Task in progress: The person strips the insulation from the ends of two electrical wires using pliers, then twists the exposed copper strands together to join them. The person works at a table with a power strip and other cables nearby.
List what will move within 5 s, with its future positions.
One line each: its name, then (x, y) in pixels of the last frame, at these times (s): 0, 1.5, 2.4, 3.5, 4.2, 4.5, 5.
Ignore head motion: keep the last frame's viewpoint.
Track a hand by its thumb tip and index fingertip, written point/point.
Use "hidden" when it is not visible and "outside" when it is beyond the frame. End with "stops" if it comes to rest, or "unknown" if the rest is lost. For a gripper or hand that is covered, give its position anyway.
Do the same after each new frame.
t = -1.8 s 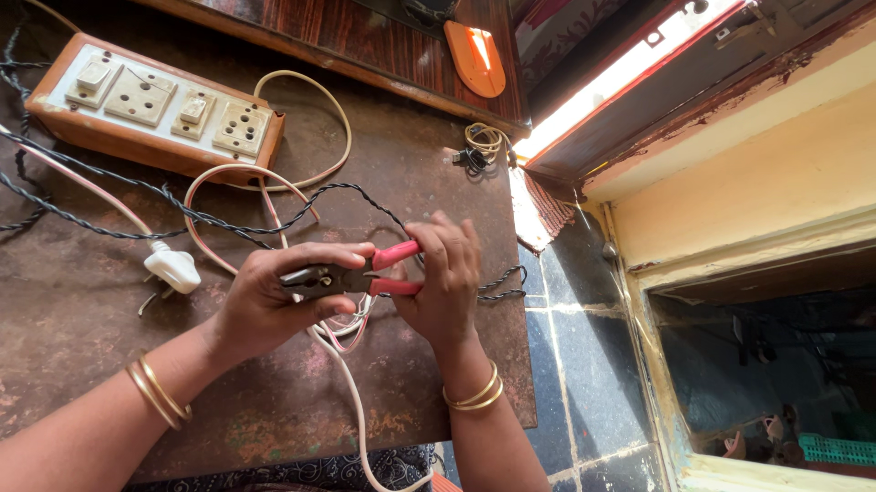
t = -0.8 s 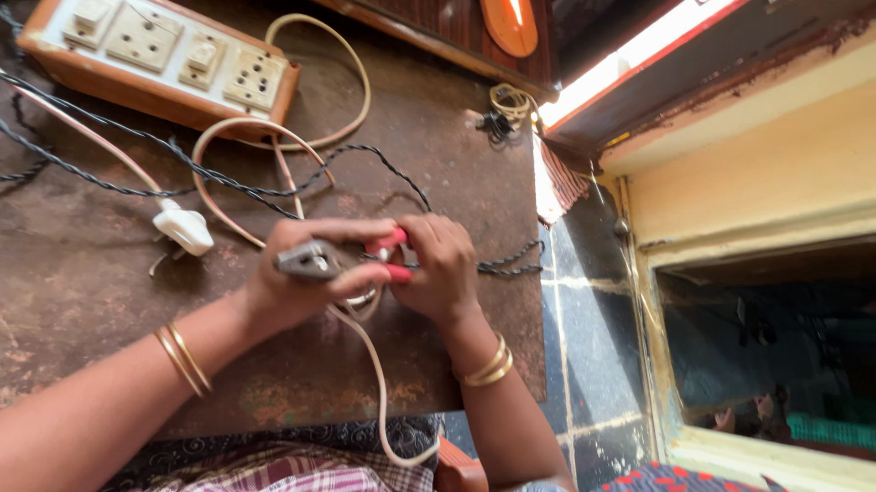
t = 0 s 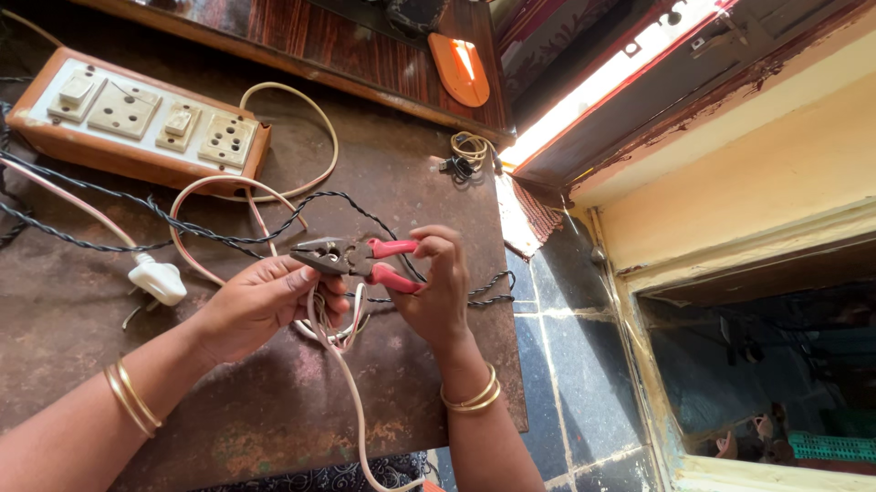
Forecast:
red-handled pliers: (367, 260) (364, 261) (357, 266) (335, 279) (343, 293) (364, 357) (335, 470)
white electrical cable: (344, 366) (336, 375) (330, 374) (343, 380) (354, 414) (370, 483) (290, 444)
left hand: (308, 268)/(335, 281) (297, 275)/(311, 265) (304, 291)/(302, 267) (327, 304)/(313, 260) (351, 364)/(337, 314) (380, 464)/(367, 415) outside/(360, 465)
right hand: (374, 267)/(418, 250) (355, 295)/(366, 287) (368, 273)/(395, 266) (375, 275)/(387, 249) (355, 294)/(391, 267) (381, 396)/(403, 364) outside/(330, 466)

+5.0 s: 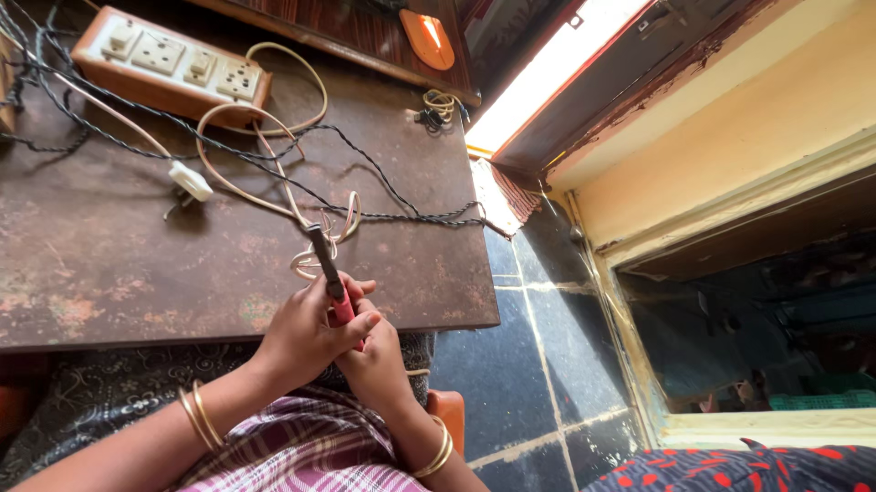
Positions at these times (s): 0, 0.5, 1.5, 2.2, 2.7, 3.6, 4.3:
red-handled pliers: (337, 290) (353, 275) (366, 291) (373, 292) (359, 309) (522, 315) (531, 295)
white electrical cable: (304, 265) (320, 251) (329, 264) (338, 264) (315, 317) (345, 305) (343, 302)
left hand: (375, 317)/(355, 295) (377, 328)/(363, 276) (375, 327)/(355, 288) (337, 259)/(317, 223) (342, 268)/(354, 299) (276, 233)/(284, 268) (277, 233)/(288, 260)
right hand: (325, 329)/(333, 291) (334, 319)/(333, 286) (333, 331)/(330, 314) (340, 335)/(340, 335) (327, 346)/(335, 337) (506, 328)/(510, 306) (500, 333)/(523, 285)

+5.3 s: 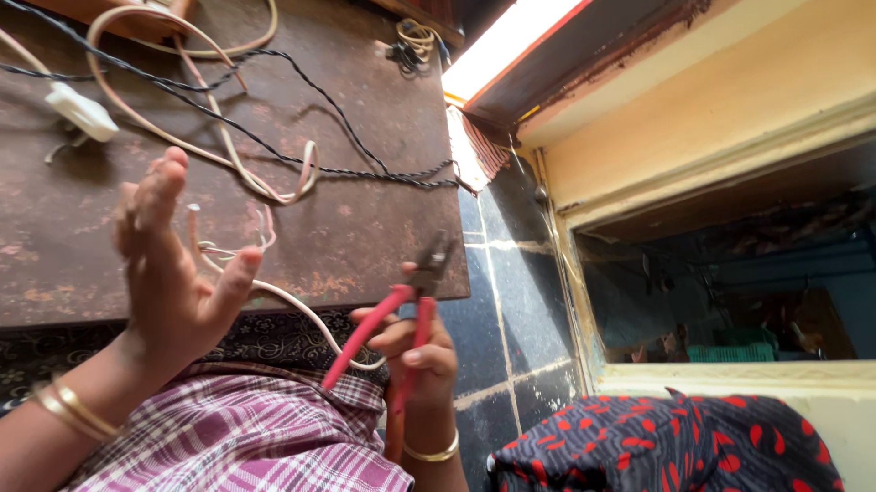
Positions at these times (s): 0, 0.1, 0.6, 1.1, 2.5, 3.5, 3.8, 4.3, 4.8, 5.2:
red-handled pliers: (415, 294) (391, 305) (351, 334) (346, 329) (345, 328) (374, 339) (382, 335) (389, 318) (366, 324) (359, 327)
white electrical cable: (281, 294) (281, 294) (281, 294) (281, 294) (281, 294) (282, 294) (302, 290) (324, 300) (309, 286) (297, 277)
small white insulation scrap: hidden hidden hidden (340, 282) (433, 268) stops
left hand: (250, 243)/(193, 174) (280, 273)/(268, 219) (339, 303)/(361, 281) (351, 292)/(358, 270) (342, 284)/(364, 284) (284, 258)/(262, 256) (280, 262)/(291, 241) (300, 284)/(319, 285) (325, 319)/(342, 303) (311, 323)/(332, 309)
right hand: (414, 358)/(406, 267) (394, 372)/(381, 276) (372, 402)/(341, 306) (364, 398)/(338, 310) (376, 383)/(342, 325) (349, 400)/(350, 379) (357, 393)/(357, 375) (362, 354)/(366, 345) (348, 354)/(353, 346) (347, 358)/(350, 345)

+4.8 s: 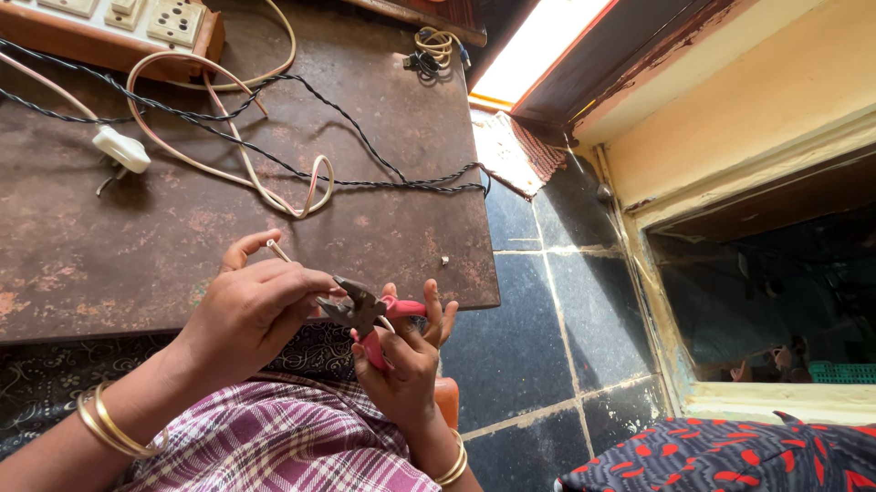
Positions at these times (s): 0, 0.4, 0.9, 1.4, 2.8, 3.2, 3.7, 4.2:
red-handled pliers: (374, 314) (366, 318) (362, 318) (364, 317) (462, 280) (433, 292) (380, 317) (368, 320)
white electrical cable: (304, 273) (297, 266) (290, 262) (287, 261) (357, 287) (353, 288) (297, 282) (338, 296)
left hand: (319, 305)/(334, 289) (310, 311)/(328, 296) (314, 312)/(334, 293) (314, 312)/(322, 299) (321, 288)/(315, 269) (318, 290)/(315, 272) (325, 317)/(334, 303) (318, 325)/(333, 304)
right hand: (356, 344)/(360, 336) (355, 349)/(357, 335) (360, 344)/(365, 321) (370, 340)/(405, 313) (438, 312)/(442, 298) (402, 336)/(409, 319) (361, 351)/(383, 339) (361, 349)/(376, 336)

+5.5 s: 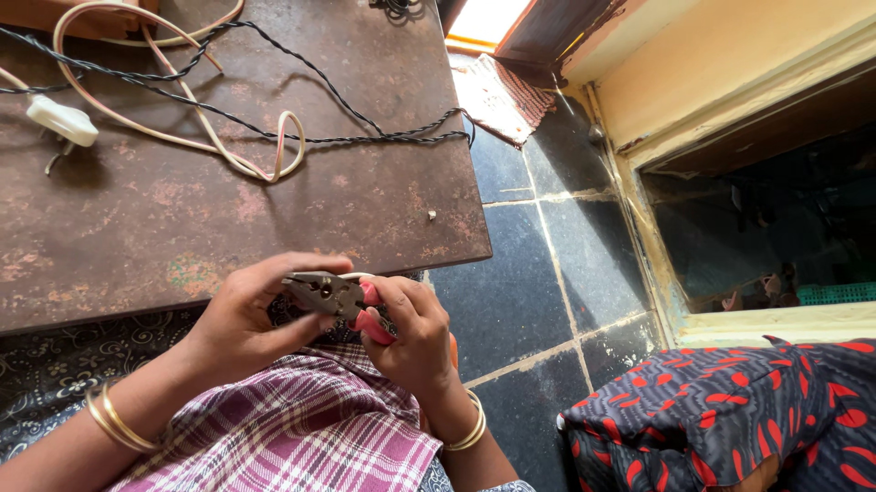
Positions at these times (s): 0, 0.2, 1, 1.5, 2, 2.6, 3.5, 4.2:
red-handled pliers: (350, 299) (348, 297) (373, 298) (364, 273) (344, 281) (348, 285) (362, 278) (526, 231)
white electrical cable: (353, 276) (353, 278) (282, 251) (319, 282) (312, 283) (311, 289) (335, 289) (359, 310)
left hand: (330, 327)/(341, 261) (337, 320)/(343, 273) (342, 312)/(341, 296) (328, 269)/(332, 263) (311, 266)/(313, 265) (311, 271)/(313, 268) (321, 284)/(313, 275) (346, 329)/(350, 319)
right hand: (363, 316)/(367, 277) (361, 312)/(370, 269) (360, 362)/(327, 343) (381, 330)/(363, 317) (368, 347)/(325, 300) (365, 346)/(330, 327) (365, 295)/(379, 259) (487, 267)/(488, 243)

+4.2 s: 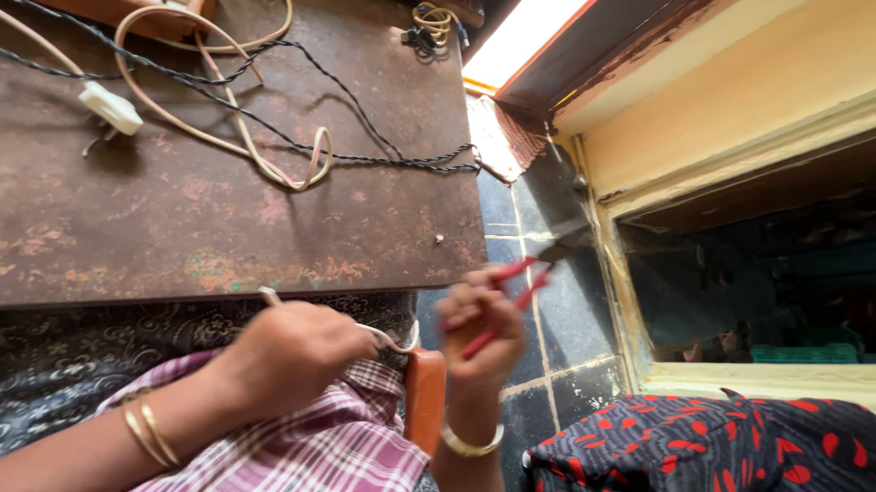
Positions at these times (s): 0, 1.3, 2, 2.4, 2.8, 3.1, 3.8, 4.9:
red-handled pliers: (531, 271) (479, 292) (437, 282) (434, 284) (406, 298) (401, 296) (377, 306) (371, 309)
white electrical cable: (372, 332) (343, 293) (350, 307) (341, 306) (328, 303) (326, 305) (332, 311) (330, 315)
left hand: (358, 350)/(363, 340) (309, 238)/(307, 197) (340, 277)/(314, 262) (329, 270)/(329, 259) (316, 250)/(327, 220) (307, 250)/(323, 235) (318, 276)/(334, 256) (326, 294)/(336, 291)
right hand: (493, 301)/(494, 279) (450, 352)/(452, 340) (409, 325)/(412, 307) (402, 323)/(401, 304) (376, 342)/(381, 322) (374, 338)/(379, 318) (370, 336)/(378, 328) (373, 331)/(386, 327)

